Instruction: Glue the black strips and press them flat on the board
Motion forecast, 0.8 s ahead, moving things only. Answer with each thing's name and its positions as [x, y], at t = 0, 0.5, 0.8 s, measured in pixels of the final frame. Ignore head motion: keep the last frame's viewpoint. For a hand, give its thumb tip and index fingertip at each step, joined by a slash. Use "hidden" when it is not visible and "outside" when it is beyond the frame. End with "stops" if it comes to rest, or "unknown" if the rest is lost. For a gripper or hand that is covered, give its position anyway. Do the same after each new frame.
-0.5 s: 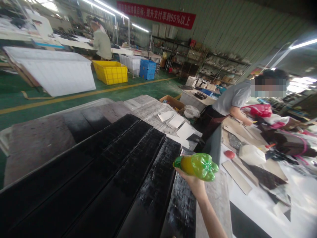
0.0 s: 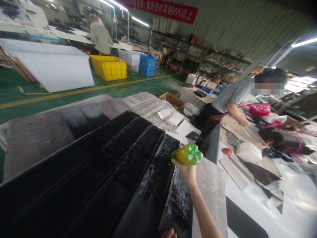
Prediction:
green plastic glue bottle: [188, 155] [245, 237] hidden
right hand: [174, 161]/[180, 157] [245, 230]/[228, 212] unknown

